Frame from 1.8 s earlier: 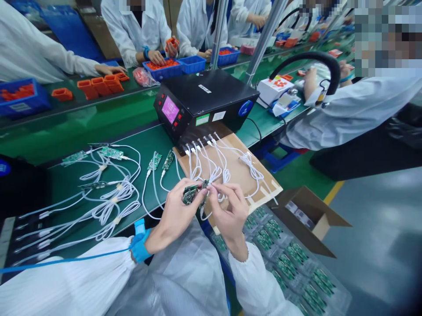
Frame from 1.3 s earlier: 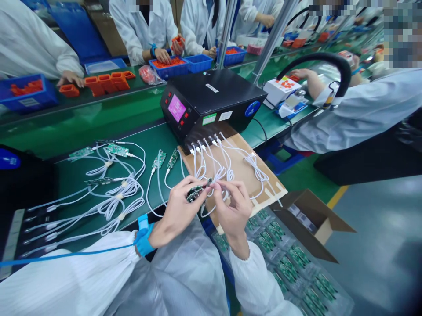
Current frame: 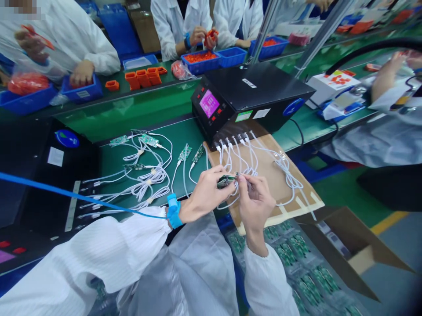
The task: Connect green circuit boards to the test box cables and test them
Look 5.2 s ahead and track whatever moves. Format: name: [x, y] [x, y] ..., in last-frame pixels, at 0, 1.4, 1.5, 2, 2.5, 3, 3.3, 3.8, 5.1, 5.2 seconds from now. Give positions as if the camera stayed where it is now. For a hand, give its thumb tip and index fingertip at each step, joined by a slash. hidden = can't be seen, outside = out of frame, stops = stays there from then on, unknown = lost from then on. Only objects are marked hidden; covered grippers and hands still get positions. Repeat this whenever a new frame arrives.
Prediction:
green circuit board: [226, 180] [226, 158] [229, 155] [229, 148] hidden hidden hidden hidden [194, 173] [196, 172]
green circuit board: [223, 183] hidden hidden hidden hidden hidden hidden hidden [192, 159] [194, 157]
white test cable: [241, 167] [236, 179] [236, 179] [230, 185] [230, 184] [230, 181] [228, 182] [228, 185] [213, 186] [213, 184]
left hand: [235, 181]/[235, 189] [231, 166]/[229, 168] [232, 164]/[232, 164] [230, 157]/[233, 159] [222, 152]/[226, 153] [222, 154]/[225, 155] [222, 156]/[227, 155] [220, 157]/[229, 153] [199, 163]/[200, 158] [202, 161]/[202, 156]
right hand: [241, 177]/[239, 175] [216, 230]/[210, 212] [186, 230]/[178, 216] [156, 220]/[151, 222] [165, 217]/[174, 191] [166, 210]/[175, 184] [164, 215]/[166, 209] [153, 222]/[152, 210] [218, 210]/[216, 214] [218, 209]/[215, 214]

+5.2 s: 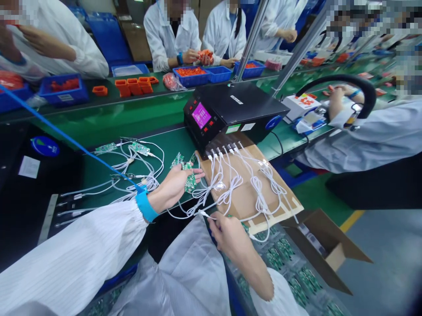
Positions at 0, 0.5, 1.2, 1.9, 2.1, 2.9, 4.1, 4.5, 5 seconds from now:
green circuit board: [190, 182] [207, 182] [206, 181] [206, 183] [206, 184] [210, 161] [216, 167] [223, 172] [223, 174]
green circuit board: [188, 167] [197, 166] [194, 167] [194, 169] [193, 170] hidden [211, 171] [218, 175] [218, 177]
white test cable: [206, 193] [231, 190] [229, 191] [230, 191] [230, 191] [229, 180] [230, 191] [233, 194] [231, 196]
left hand: [196, 170]/[196, 166] [206, 169]/[205, 163] [201, 168]/[203, 165] [199, 172]/[202, 171] [199, 172]/[203, 171] [216, 160]/[217, 153] [226, 168]/[224, 169] [230, 175]/[230, 180] [229, 176]/[230, 180]
right hand: [211, 218]/[208, 223] [219, 205]/[216, 200] [215, 204]/[214, 199] [215, 204]/[213, 199] [216, 203]/[213, 199] [212, 200]/[209, 198] [241, 186]/[240, 184] [242, 178]/[241, 171] [241, 176]/[239, 173]

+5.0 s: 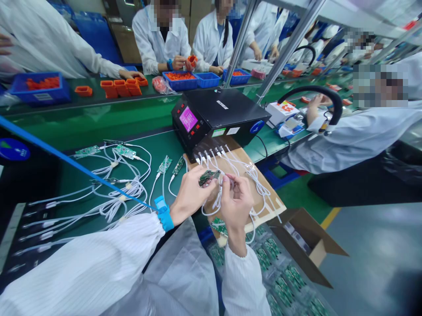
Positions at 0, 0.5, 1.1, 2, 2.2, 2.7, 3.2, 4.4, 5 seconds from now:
green circuit board: [209, 177] [209, 180] [209, 180] [209, 174] [206, 175] [200, 165] [207, 160] [217, 174] [217, 174]
green circuit board: [204, 180] [204, 183] [205, 183] [206, 176] hidden hidden hidden [259, 180] [254, 179]
white test cable: [216, 198] [214, 198] [211, 199] [208, 198] [206, 196] [207, 189] [212, 189] hidden hidden
white test cable: [242, 199] [242, 199] [242, 199] [242, 199] [242, 199] [242, 199] [260, 199] [293, 205] [298, 203]
left hand: [214, 179]/[215, 183] [216, 181]/[221, 177] [215, 182]/[220, 184] [216, 177]/[214, 182] [212, 176]/[209, 184] [205, 168]/[199, 173] [215, 163]/[213, 166] [267, 176]/[262, 182] [262, 175]/[254, 182]
right hand: [226, 178]/[224, 176] [225, 177]/[224, 175] [223, 177]/[220, 175] [222, 173]/[219, 173] [218, 174]/[216, 173] [264, 193]/[264, 193] [264, 217]/[258, 210] [266, 205]/[267, 200] [267, 200]/[266, 198]

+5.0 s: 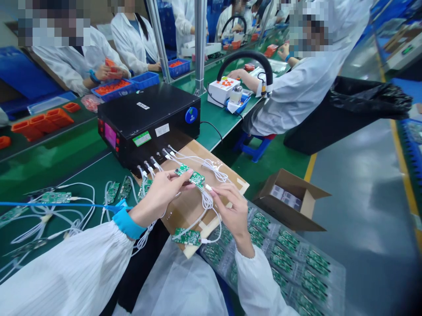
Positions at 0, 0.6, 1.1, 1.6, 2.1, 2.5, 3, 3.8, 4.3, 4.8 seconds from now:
green circuit board: [191, 176] [191, 177] [194, 180] [200, 181] [214, 182] stops
left hand: [196, 169]/[194, 179] [197, 171]/[194, 180] [203, 175]/[199, 182] [208, 178]/[205, 168] [216, 171]/[217, 172] [218, 174]/[218, 177] [217, 173]/[214, 180] [220, 173]/[217, 182] [218, 173]/[218, 179] [217, 173]/[217, 177]
right hand: [213, 193]/[210, 191] [212, 192]/[209, 190] [214, 194]/[209, 193] [247, 196]/[247, 193] [223, 176]/[218, 172] [216, 174]/[216, 170] [215, 175]/[215, 173] stops

